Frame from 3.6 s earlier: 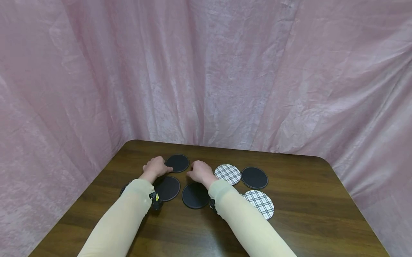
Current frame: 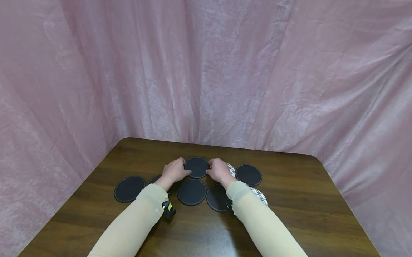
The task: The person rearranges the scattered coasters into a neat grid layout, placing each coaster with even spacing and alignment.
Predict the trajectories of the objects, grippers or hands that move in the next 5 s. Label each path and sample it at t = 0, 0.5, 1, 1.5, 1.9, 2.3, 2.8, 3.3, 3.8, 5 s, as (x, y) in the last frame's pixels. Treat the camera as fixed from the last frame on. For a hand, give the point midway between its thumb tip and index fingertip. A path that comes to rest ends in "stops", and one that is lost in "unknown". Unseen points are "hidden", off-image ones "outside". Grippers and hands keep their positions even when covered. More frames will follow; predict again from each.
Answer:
left hand: (186, 167) (186, 168) (185, 167) (175, 167) (167, 172) (158, 177) (153, 183) stops
right hand: (206, 166) (206, 167) (206, 167) (202, 166) (192, 171) (181, 179) (173, 185) (173, 187) (173, 188) (175, 182)

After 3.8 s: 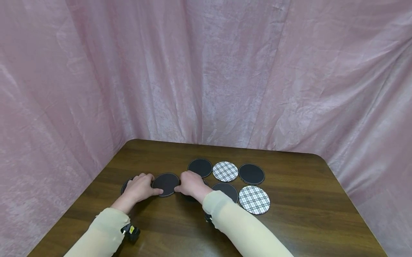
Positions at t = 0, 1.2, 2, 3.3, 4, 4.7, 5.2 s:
left hand: (157, 185) (158, 183) (160, 183) (160, 184) (160, 184) (149, 179) (137, 179)
right hand: (177, 187) (179, 181) (180, 183) (180, 183) (180, 183) (173, 180) (163, 183)

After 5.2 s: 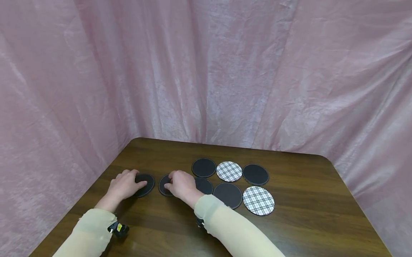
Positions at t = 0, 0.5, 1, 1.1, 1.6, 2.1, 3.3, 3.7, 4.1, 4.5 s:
round black coaster: (140, 186) (140, 186) (140, 185) (141, 185) (140, 185) (141, 181) (168, 169) (174, 163) (178, 160) (180, 159)
left hand: (141, 177) (136, 180) (134, 182) (134, 183) (129, 178) (128, 173) (155, 167) (162, 162) (166, 161) (170, 161)
right hand: (166, 181) (155, 186) (152, 188) (152, 188) (152, 187) (154, 181) (180, 166) (186, 161) (188, 160) (189, 160)

